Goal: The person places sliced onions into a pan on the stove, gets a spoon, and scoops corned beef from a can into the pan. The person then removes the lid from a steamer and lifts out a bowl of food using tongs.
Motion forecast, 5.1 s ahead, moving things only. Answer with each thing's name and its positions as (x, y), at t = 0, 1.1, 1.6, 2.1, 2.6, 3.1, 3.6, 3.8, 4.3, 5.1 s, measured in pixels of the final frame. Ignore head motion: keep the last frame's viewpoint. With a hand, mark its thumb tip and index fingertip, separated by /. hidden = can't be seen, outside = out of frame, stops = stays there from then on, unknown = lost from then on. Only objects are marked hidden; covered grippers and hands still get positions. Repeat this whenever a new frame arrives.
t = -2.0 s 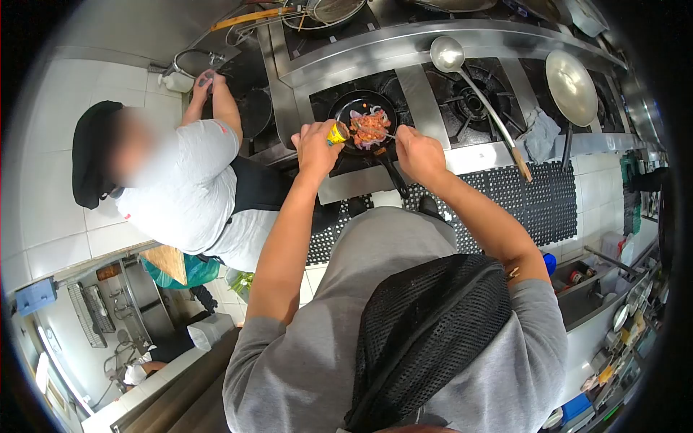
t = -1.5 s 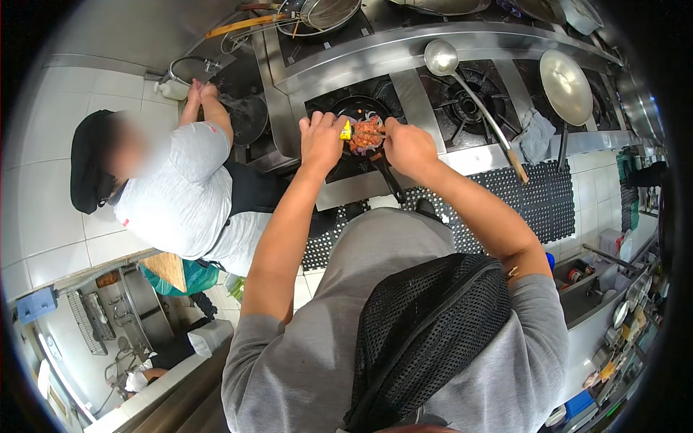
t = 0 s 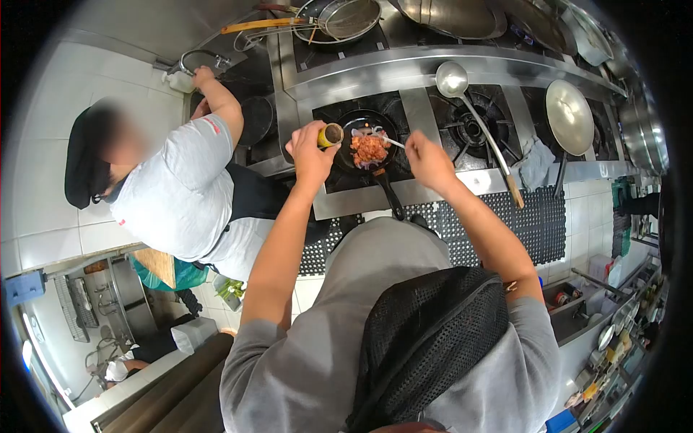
small yellow can: (330, 135) (340, 146) (342, 148) (323, 146) (334, 148) (336, 151) (315, 148) (321, 146) (327, 150) (314, 192)
long metal spoon: (392, 142) (355, 156) (355, 152) (352, 153) (352, 156) (351, 158) (353, 149) (345, 150) (349, 158) (361, 169)
left hand: (336, 147)/(327, 126) (352, 152)/(333, 135) (347, 153)/(335, 135) (336, 153)/(318, 135) (335, 156)/(328, 134) (337, 159)/(335, 141) (335, 153)/(311, 140) (335, 150)/(311, 136) (331, 158)/(322, 133) (336, 191)/(313, 184)
right hand: (410, 147)/(412, 148) (371, 160)/(375, 155) (370, 161)/(374, 155) (382, 158)/(376, 165) (359, 163)/(356, 156) (359, 155)/(360, 160) (383, 154)/(376, 157) (373, 159)/(377, 158) (370, 158)/(369, 158) (388, 169)/(386, 174)

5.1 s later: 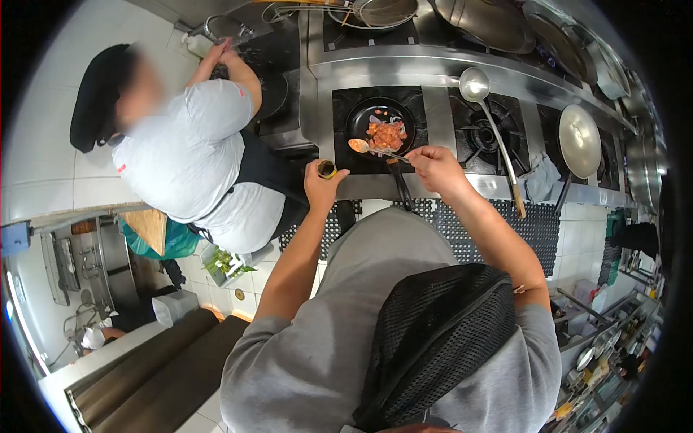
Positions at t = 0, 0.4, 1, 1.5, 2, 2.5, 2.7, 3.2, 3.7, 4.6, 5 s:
small yellow can: (326, 170) (329, 177) (349, 147) (323, 136) (308, 156) (301, 162) (299, 161) (287, 162) (294, 231) (376, 386) (384, 409)
long metal spoon: (382, 152) (364, 168) (365, 152) (360, 145) (406, 146) (401, 131) (405, 138) (405, 130) (402, 130) (380, 116) (384, 113)
left hand: (348, 173)/(325, 163) (342, 181)/(325, 168) (350, 152)/(340, 134) (345, 138)/(313, 137) (332, 157)/(308, 156) (322, 163)/(300, 158) (320, 162)/(296, 156) (305, 161)/(281, 154) (307, 230)/(287, 223) (378, 378)/(375, 389) (383, 406)/(384, 427)
right hand: (410, 156)/(406, 160) (391, 167)/(388, 169) (380, 154)/(380, 151) (390, 157)/(385, 161) (415, 152)/(419, 152) (417, 146)/(420, 150) (420, 145)/(423, 148) (421, 148)/(422, 151) (418, 141)/(421, 146) (399, 123)/(400, 122) (403, 118)/(403, 116)

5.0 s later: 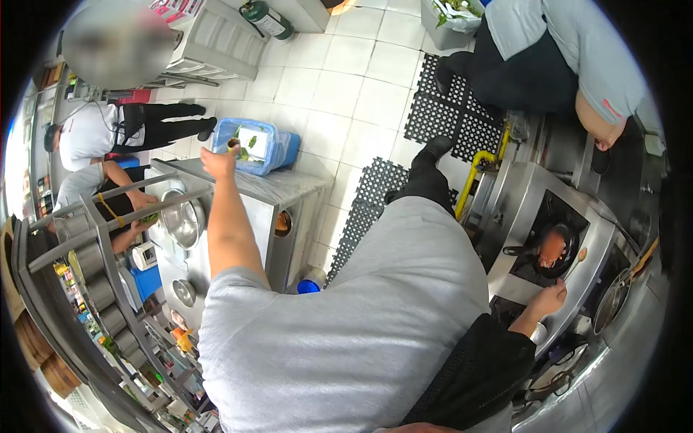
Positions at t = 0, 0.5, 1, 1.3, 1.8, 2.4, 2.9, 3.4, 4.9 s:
long metal spoon: (572, 268) (565, 271) (557, 282) (572, 295) (558, 283) (558, 281) (581, 242) (598, 220) outside
left hand: (238, 145)/(205, 146) (303, 145)/(290, 147) (384, 146)/(379, 138) (392, 147)/(387, 140) (373, 148)/(366, 145) (391, 126)/(384, 121) (553, 209)/(542, 210) (577, 211)/(572, 213) outside/(476, 0)
right hand: (563, 283)/(560, 279) (560, 287)/(555, 287) (547, 292)/(543, 292) (554, 304)/(549, 302) (553, 295)/(548, 294) (544, 285)/(541, 278) (570, 236)/(570, 229) (555, 261)/(553, 252) (535, 45)/(529, 48)

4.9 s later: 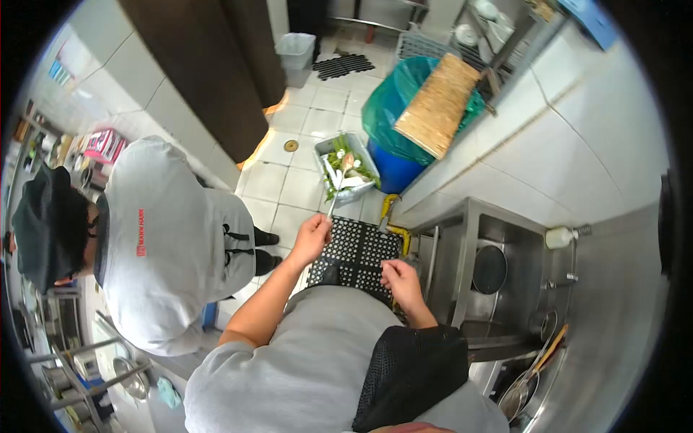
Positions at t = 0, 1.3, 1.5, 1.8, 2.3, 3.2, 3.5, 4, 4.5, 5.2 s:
long metal spoon: (338, 191) (281, 50) (289, 35) (298, 16) (351, 11) outside outside hidden hidden hidden
left hand: (330, 220)/(332, 229) (265, 65)/(266, 72) (275, 49)/(276, 55) (254, 25)/(259, 30) outside outside outside/(270, 1) (333, 11)/(335, 20) (357, 33)/(361, 38) (333, 59)/(337, 62)
right hand: (386, 265)/(382, 267) (267, 67)/(265, 74) (277, 44)/(273, 50) (289, 23)/(286, 27) (343, 15)/(340, 17) outside outside outside outside outside

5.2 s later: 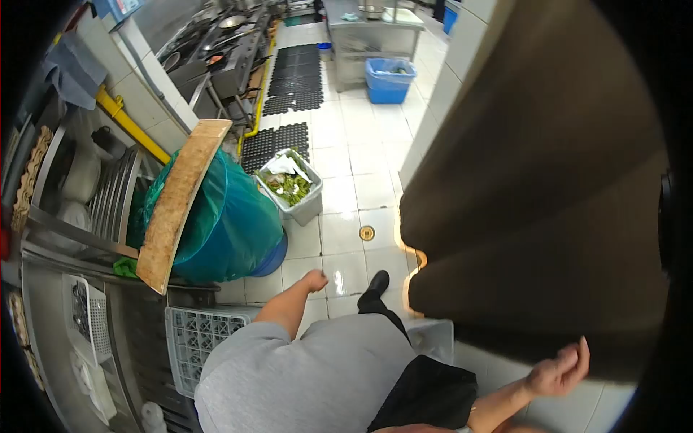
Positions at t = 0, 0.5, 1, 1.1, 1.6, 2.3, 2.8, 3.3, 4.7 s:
left hand: (329, 281)/(325, 284) (299, 247)/(300, 251) (305, 208)/(303, 213) (292, 167)/(292, 172) (294, 110)/(294, 113) (269, 88)/(269, 91) (249, 64)/(251, 68) (244, 65)/(245, 68) (296, 48)/(301, 48)
right hand: (574, 352)/(582, 339) (389, 197)/(384, 188) (393, 139)/(395, 140) (402, 138)/(405, 141) (374, 95)/(377, 97) (332, 51)/(335, 55) (314, 33)/(316, 35) (291, 21)/(293, 23) (284, 32)/(285, 33)

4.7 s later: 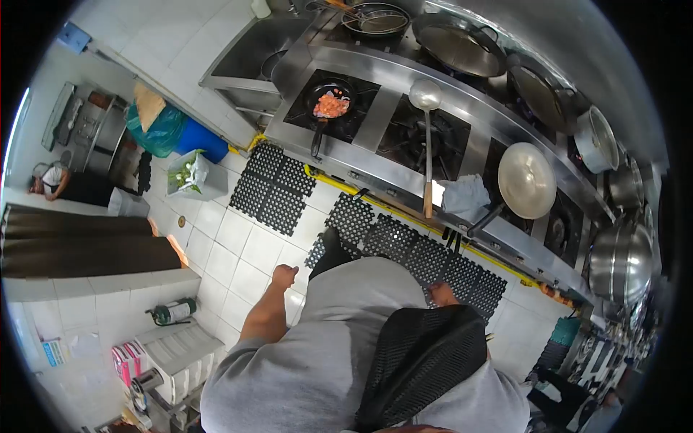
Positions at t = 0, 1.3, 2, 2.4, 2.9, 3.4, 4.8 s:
domed steel steamer lid: (633, 263) (633, 263) (634, 263) (633, 252) (649, 257) (649, 250) hidden
left hand: (300, 268)/(296, 276) (573, 337)/(572, 331) (651, 256)/(653, 249) (652, 242)/(654, 235) unknown
right hand: (428, 291)/(429, 292) (495, 374)/(490, 376) (546, 420)/(545, 423) outside outside unknown

